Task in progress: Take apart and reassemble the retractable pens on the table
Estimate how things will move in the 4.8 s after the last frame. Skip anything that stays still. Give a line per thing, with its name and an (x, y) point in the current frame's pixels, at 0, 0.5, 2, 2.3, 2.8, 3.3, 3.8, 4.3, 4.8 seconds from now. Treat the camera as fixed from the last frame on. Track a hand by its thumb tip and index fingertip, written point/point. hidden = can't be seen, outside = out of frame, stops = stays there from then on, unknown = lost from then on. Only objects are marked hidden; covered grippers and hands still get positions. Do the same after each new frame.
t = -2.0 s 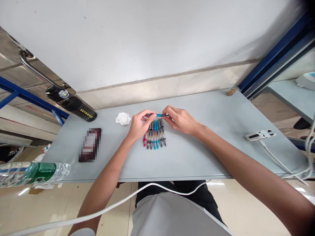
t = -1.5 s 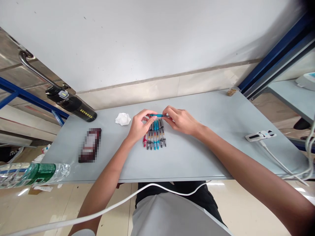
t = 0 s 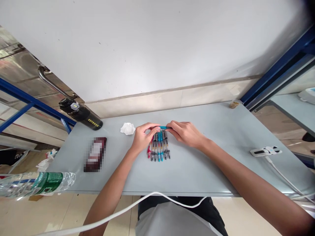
blue-grip pen with pink clip: (167, 128) (168, 123) (190, 117) (181, 129) (169, 146) stops
left hand: (159, 128)/(160, 127) (159, 127)/(160, 124) (154, 126)/(156, 128) (154, 127)/(156, 129) (154, 128)/(155, 131) (155, 128)/(155, 131) (155, 127)/(154, 132) (150, 123)/(151, 124) (153, 127)/(154, 125)
right hand: (168, 130)/(168, 129) (173, 120)/(174, 122) (198, 104)/(199, 118) (171, 144)/(176, 144) (172, 139)/(169, 138) (170, 133)/(167, 135) (170, 133)/(167, 136) (180, 121)/(178, 122) (177, 125)/(175, 126)

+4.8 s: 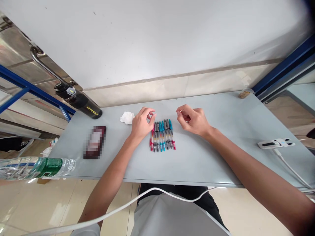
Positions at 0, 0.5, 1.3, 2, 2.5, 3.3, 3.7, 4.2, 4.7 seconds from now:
pink retractable pen: (152, 137) (151, 136) (147, 135) (168, 116) (170, 109) (169, 119) (170, 118) (170, 119) (167, 119)
left hand: (154, 116)/(155, 114) (157, 121)/(155, 122) (154, 122)/(152, 122) (154, 109)/(153, 109) (151, 106)/(153, 111) (161, 115)/(157, 122) (160, 115)/(158, 118) (160, 115)/(157, 120) (158, 111)/(149, 128)
right hand: (180, 114)/(178, 115) (177, 117)/(175, 117) (176, 119)/(173, 118) (168, 120)/(168, 119) (174, 113)/(173, 112) (169, 121)/(171, 123) (169, 121)/(169, 121) (169, 120)/(169, 121) (169, 119)/(167, 120)

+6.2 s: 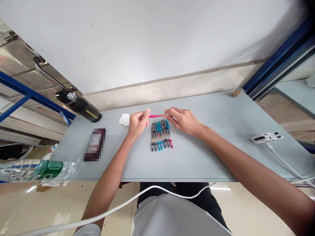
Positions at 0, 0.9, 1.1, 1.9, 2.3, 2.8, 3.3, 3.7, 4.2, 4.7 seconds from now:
pink retractable pen: (159, 116) (164, 116) (165, 116) (166, 116) (164, 117) (164, 118) (164, 118) (168, 108) (193, 110) (193, 108)
left hand: (151, 109)/(146, 124) (160, 117)/(159, 116) (160, 117)/(159, 114) (159, 116)/(159, 114) (157, 118)/(160, 117) (156, 118)/(160, 116) (156, 119)/(161, 118) (159, 120)/(161, 115) (110, 150)/(106, 141) (108, 146)/(104, 137)
right hand: (167, 117)/(166, 115) (166, 118)/(165, 118) (166, 117)/(166, 117) (167, 117)/(166, 117) (165, 117)/(170, 124) (163, 119)/(166, 123) (164, 120)/(167, 122) (181, 92)/(174, 103) (201, 94)/(203, 105) (204, 87)/(204, 101)

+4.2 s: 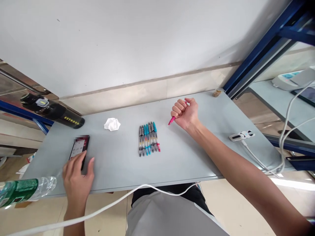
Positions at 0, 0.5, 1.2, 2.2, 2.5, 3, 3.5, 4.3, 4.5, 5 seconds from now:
pink retractable pen: (179, 113) (177, 110) (168, 122) (172, 133) (161, 130) stops
black retractable pen: (140, 141) (140, 141) (140, 141) (138, 117) (147, 116) (147, 124) (147, 121) stops
left hand: (96, 159)/(89, 150) (93, 154)/(87, 145) (130, 142)/(131, 136) (139, 120)/(139, 114) (147, 119)/(146, 115) (143, 125)/(139, 132) (141, 123)/(141, 123) (141, 121)/(137, 131) (141, 120)/(136, 133) (141, 121)/(140, 128)
right hand: (185, 96)/(188, 107) (187, 91)/(188, 104) (165, 127)/(168, 126) (162, 118)/(163, 122) (154, 116)/(156, 124) (151, 125)/(155, 128) (155, 121)/(154, 121) (155, 120)/(152, 121) (155, 121)/(154, 122) (155, 120)/(151, 121)

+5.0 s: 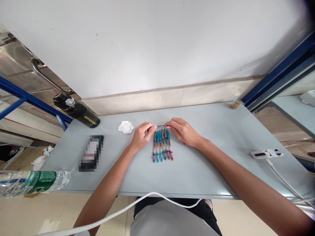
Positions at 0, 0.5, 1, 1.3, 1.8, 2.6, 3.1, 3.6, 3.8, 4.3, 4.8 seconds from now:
black retractable pen: (161, 126) (157, 123) (154, 120) (154, 121) (161, 124) (163, 127) stops
left hand: (156, 127)/(153, 133) (145, 117)/(145, 134) (138, 114)/(138, 131) (141, 115)/(140, 132) (154, 122)/(154, 133) (161, 130)/(161, 125) stops
right hand: (169, 127)/(165, 127) (173, 123)/(169, 124) (176, 120)/(172, 121) (175, 121)/(172, 121) (170, 126)/(168, 125) (169, 128)/(166, 127) stops

